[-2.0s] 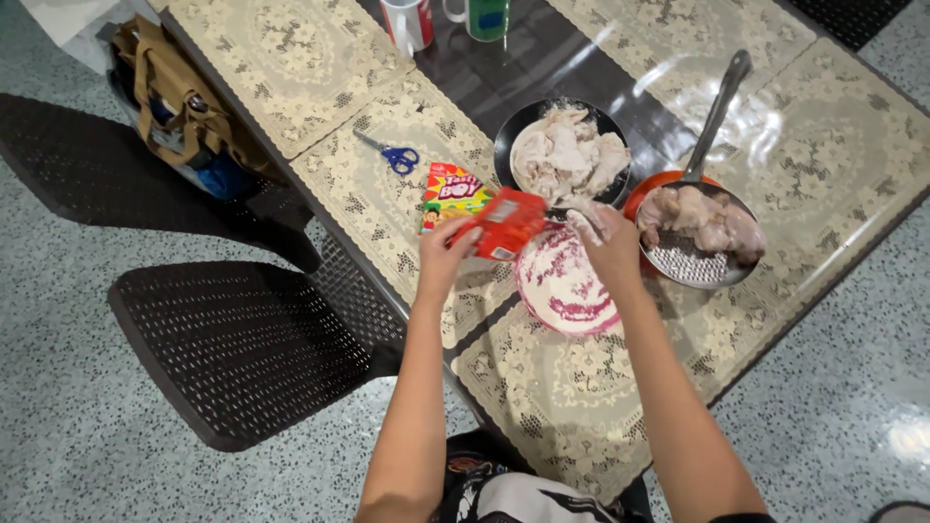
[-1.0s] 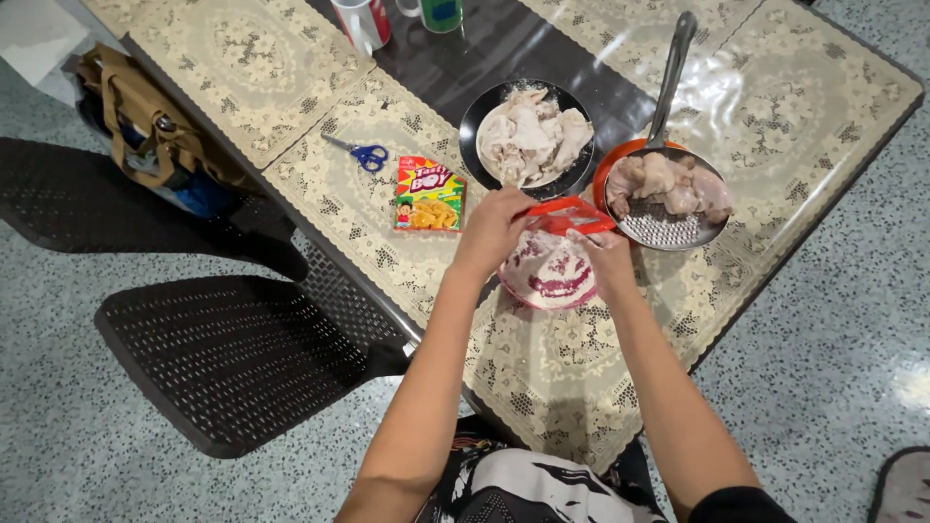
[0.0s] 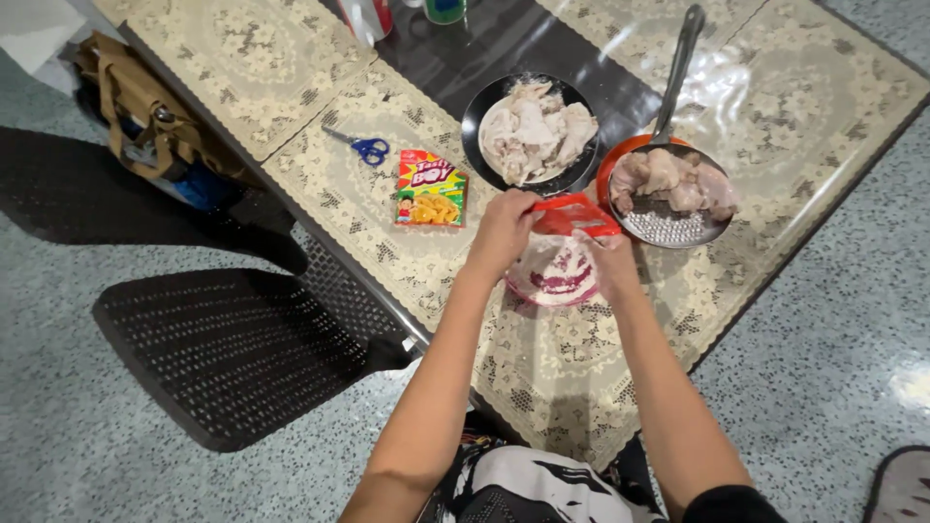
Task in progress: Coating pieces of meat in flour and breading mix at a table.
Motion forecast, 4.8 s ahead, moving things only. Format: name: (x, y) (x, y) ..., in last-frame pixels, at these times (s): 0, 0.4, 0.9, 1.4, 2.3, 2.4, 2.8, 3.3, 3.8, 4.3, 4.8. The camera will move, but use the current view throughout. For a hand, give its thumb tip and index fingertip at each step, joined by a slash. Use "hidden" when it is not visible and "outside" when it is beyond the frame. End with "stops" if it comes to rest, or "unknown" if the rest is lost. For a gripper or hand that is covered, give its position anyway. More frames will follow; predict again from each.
red breading mix packet: (571, 216) (568, 219) (565, 215) (565, 219) (563, 226) (557, 217) (558, 219) (557, 213) stops
left hand: (530, 214)/(537, 201) (517, 222)/(535, 207) (513, 218)/(530, 199) (533, 229)/(537, 215) (525, 223)/(539, 210) (529, 217)/(529, 192) (521, 206)/(528, 196) (526, 201)/(532, 183) (530, 209)/(529, 191) stops
right hand: (575, 235)/(573, 229) (579, 236)/(585, 245) (584, 221)/(584, 212) (581, 226)/(585, 216) (576, 237)/(578, 226) (580, 234)/(583, 218) (566, 234)/(579, 228) (565, 232)/(574, 217) (571, 224)/(573, 208) stops

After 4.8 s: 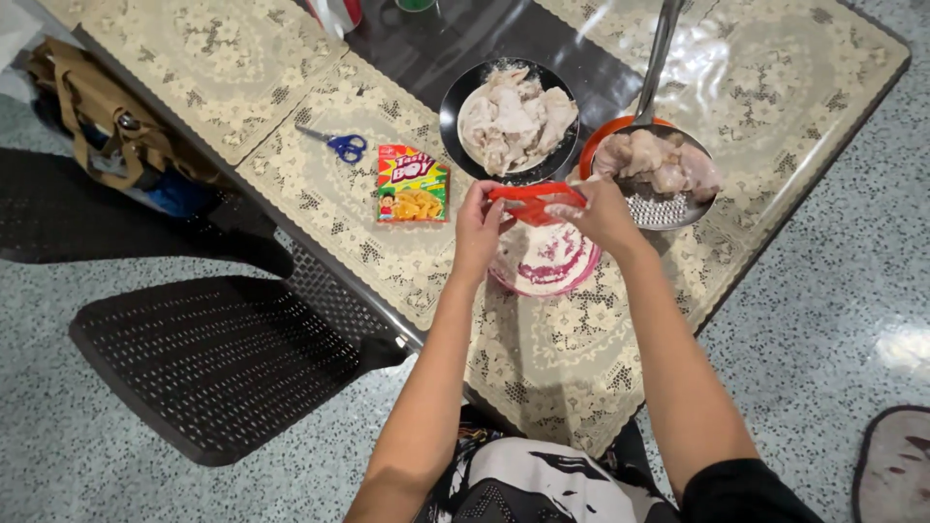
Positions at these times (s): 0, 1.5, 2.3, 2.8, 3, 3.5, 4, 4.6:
red breading mix packet: (535, 200) (540, 197) (545, 198) (510, 191) (511, 191) (519, 186) (527, 193) (535, 208)
left hand: (504, 199)/(504, 189) (512, 199)/(506, 180) (513, 200)/(514, 179) (472, 214)/(465, 192) (473, 212)/(465, 190) (478, 203)/(476, 193) (499, 218)/(494, 199) (515, 218)/(511, 212)
right hand: (552, 215)/(557, 196) (554, 207)/(558, 198) (557, 213)/(567, 200) (569, 210)/(571, 191) (568, 208)/(569, 191) (571, 201)/(571, 191) (576, 210)/(576, 195) (576, 214)/(575, 198)

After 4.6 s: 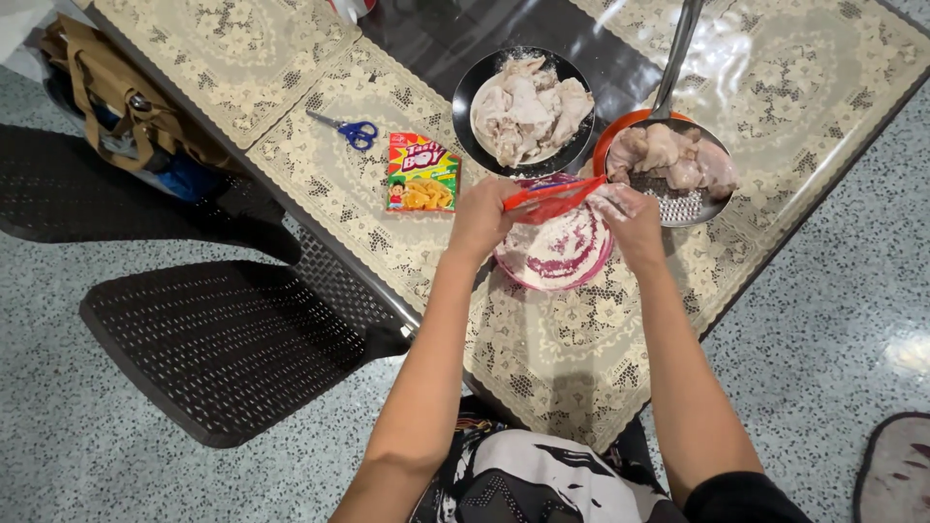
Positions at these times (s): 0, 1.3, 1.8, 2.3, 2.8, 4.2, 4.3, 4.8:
red breading mix packet: (551, 199) (563, 198) (491, 179) (540, 190) (567, 211) (488, 205) (479, 209) (427, 240)
left hand: (530, 209)/(526, 203) (525, 206)/(526, 199) (489, 199)/(483, 188) (518, 198)/(510, 187) (524, 212)/(539, 203) (474, 213)/(478, 223) (469, 217)/(470, 222) (434, 247)/(400, 270)
right hand: (593, 206)/(592, 190) (583, 212)/(584, 193) (578, 211)/(570, 195) (580, 218)/(583, 193) (582, 219)/(582, 200) (557, 215)/(551, 199) (542, 216)/(536, 202) (484, 226)/(495, 213)

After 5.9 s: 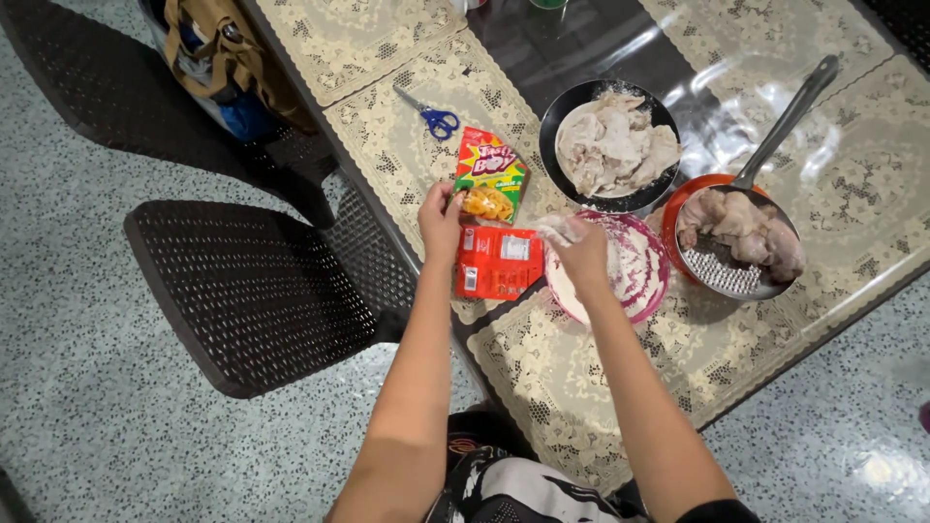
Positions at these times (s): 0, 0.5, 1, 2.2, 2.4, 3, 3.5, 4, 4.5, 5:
colorful Tasty Boy packet: (490, 177) (606, 217) (618, 227) (628, 234) (623, 231) (566, 202) (543, 198) (542, 189) stops
left hand: (461, 194)/(459, 191) (572, 207)/(570, 198) (611, 248)/(600, 196) (596, 234)/(605, 225) (592, 239)/(601, 216) (542, 203)/(553, 202) (519, 208)/(542, 218) (509, 197)/(534, 207) (513, 190)/(506, 212) (521, 184)/(511, 144)
right hand: (543, 233)/(548, 223) (650, 242)/(660, 216) (645, 252)/(648, 233) (647, 255)/(652, 234) (649, 256)/(656, 235) (602, 251)/(605, 230) (567, 273)/(575, 252) (579, 291)/(573, 264) (597, 286)/(594, 257) (603, 298)/(584, 269)

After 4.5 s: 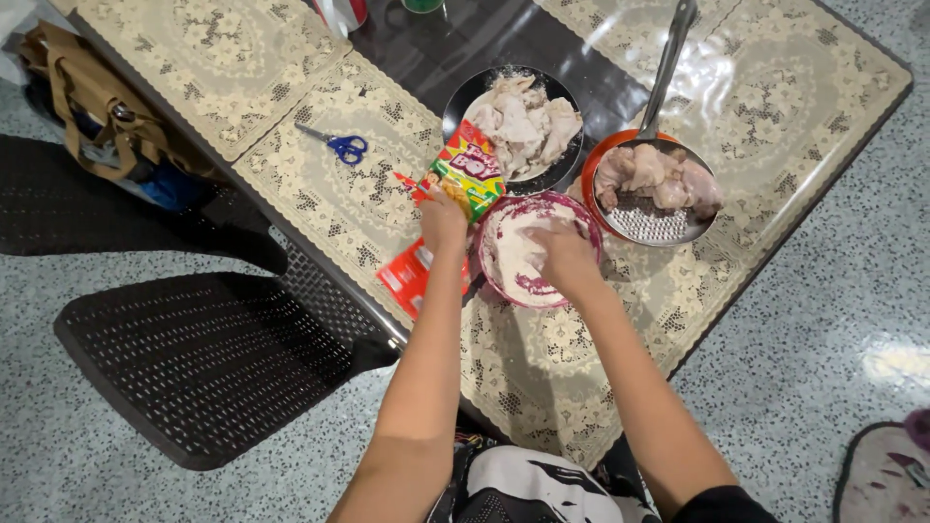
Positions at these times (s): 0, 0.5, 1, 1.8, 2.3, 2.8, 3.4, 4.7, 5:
colorful Tasty Boy packet: (468, 171) (467, 178) (439, 183) (428, 206) stops
piece of raw chicken: (612, 170) (612, 170) (612, 170) (617, 172) (619, 167) (551, 214) (525, 236) (538, 238) (543, 226)
left hand: (433, 187)/(436, 208) (437, 179)/(416, 142) (410, 184)/(411, 177) (401, 201)/(404, 198) (391, 215)/(392, 213) (398, 217)/(392, 205) (475, 241)/(473, 228) (482, 254)/(479, 239) (482, 255)/(478, 239)
right hand: (533, 259)/(523, 231) (544, 269)/(518, 246) (549, 251)/(528, 235) (605, 192)/(626, 185) (616, 177)/(646, 176) (569, 237)/(577, 221) (526, 259)/(521, 222) (542, 265)/(547, 221) (546, 240)/(562, 223)

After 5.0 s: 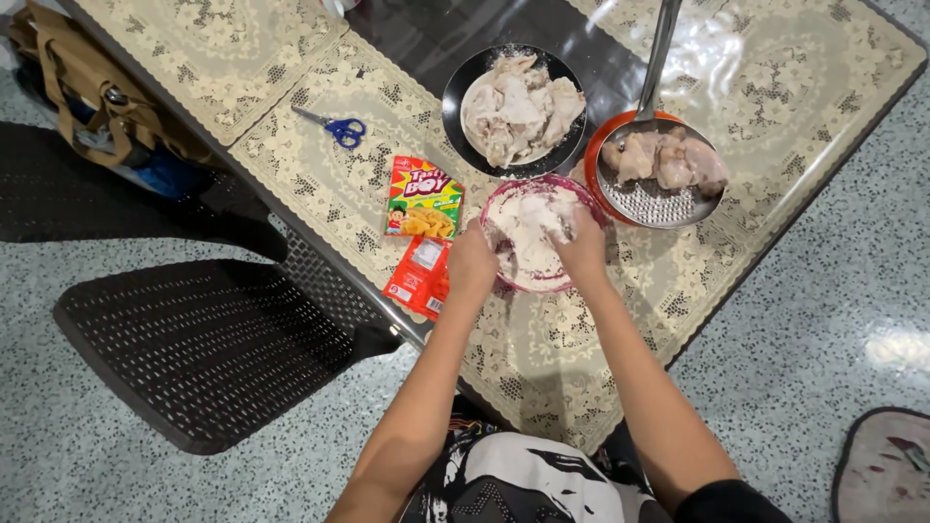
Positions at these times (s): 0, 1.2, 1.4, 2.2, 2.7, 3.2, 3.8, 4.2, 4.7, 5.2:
right hand: (546, 231)/(562, 213) (540, 254)/(529, 216) (536, 242)/(542, 202) (526, 239)/(546, 204) (525, 248)/(530, 205) (543, 233)/(538, 220) (528, 264)/(508, 254) (562, 247)/(553, 215) (578, 240)/(566, 212) (540, 224)/(551, 207)

